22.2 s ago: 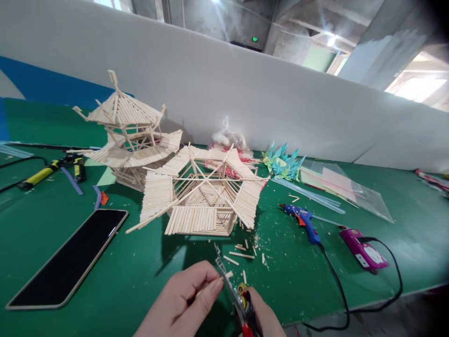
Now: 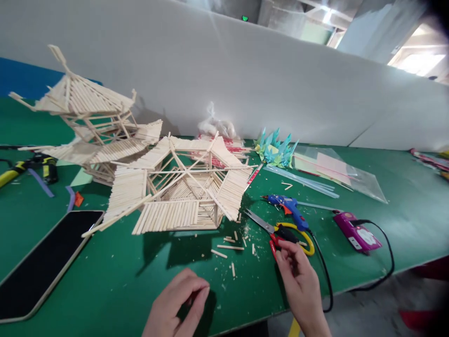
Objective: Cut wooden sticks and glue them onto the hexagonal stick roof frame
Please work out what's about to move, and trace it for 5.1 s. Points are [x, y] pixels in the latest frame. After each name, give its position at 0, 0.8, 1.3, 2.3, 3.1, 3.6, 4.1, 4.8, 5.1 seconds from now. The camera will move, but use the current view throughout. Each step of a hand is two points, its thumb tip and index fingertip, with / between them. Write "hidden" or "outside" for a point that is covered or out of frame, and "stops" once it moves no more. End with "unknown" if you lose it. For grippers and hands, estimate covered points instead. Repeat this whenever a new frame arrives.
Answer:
short wooden stick: hidden [229, 257] [208, 241] [197, 212] [196, 211] [205, 254] [203, 254] [154, 245] [202, 255]
left hand: [206, 290]/[210, 296] [228, 262]/[228, 273] [211, 248]/[207, 252] [192, 229]/[192, 223] [195, 232]/[192, 219] [209, 257]/[210, 255] [200, 256]/[198, 263] [152, 252]/[148, 264] [189, 261]/[196, 264]
right hand: [280, 254]/[279, 245] [258, 264]/[254, 260] [211, 253]/[212, 267] [199, 217]/[202, 226] [197, 217]/[202, 228] [203, 268]/[208, 277] [259, 254]/[257, 254] [239, 247]/[233, 246] [239, 248]/[232, 248]

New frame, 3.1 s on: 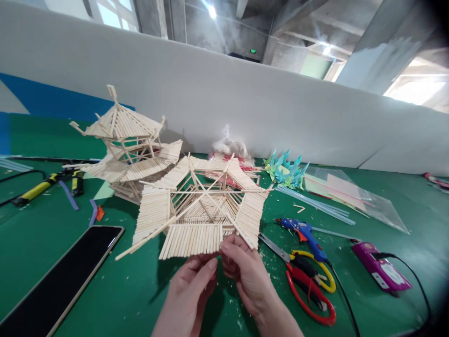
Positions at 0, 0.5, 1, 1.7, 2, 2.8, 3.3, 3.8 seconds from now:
short wooden stick: [221, 236] [227, 283] [219, 280] [171, 267] [218, 282] [215, 275] stops
longer wooden stick: [248, 274] [248, 274] [248, 274] [244, 270] [243, 272] [248, 281] [238, 285] [236, 295]
left hand: [223, 259]/[217, 245] [232, 287]/[232, 284] [218, 283]/[214, 290] [171, 275]/[164, 288] [206, 288]/[211, 292] [246, 302]/[247, 323] [231, 298]/[228, 311] [226, 303]/[226, 305]
right hand: [223, 243]/[226, 254] [225, 299]/[231, 310] [280, 287]/[277, 286] [257, 276]/[251, 274] [257, 277]/[249, 275] [244, 289]/[242, 295] [248, 231]/[248, 225] unknown

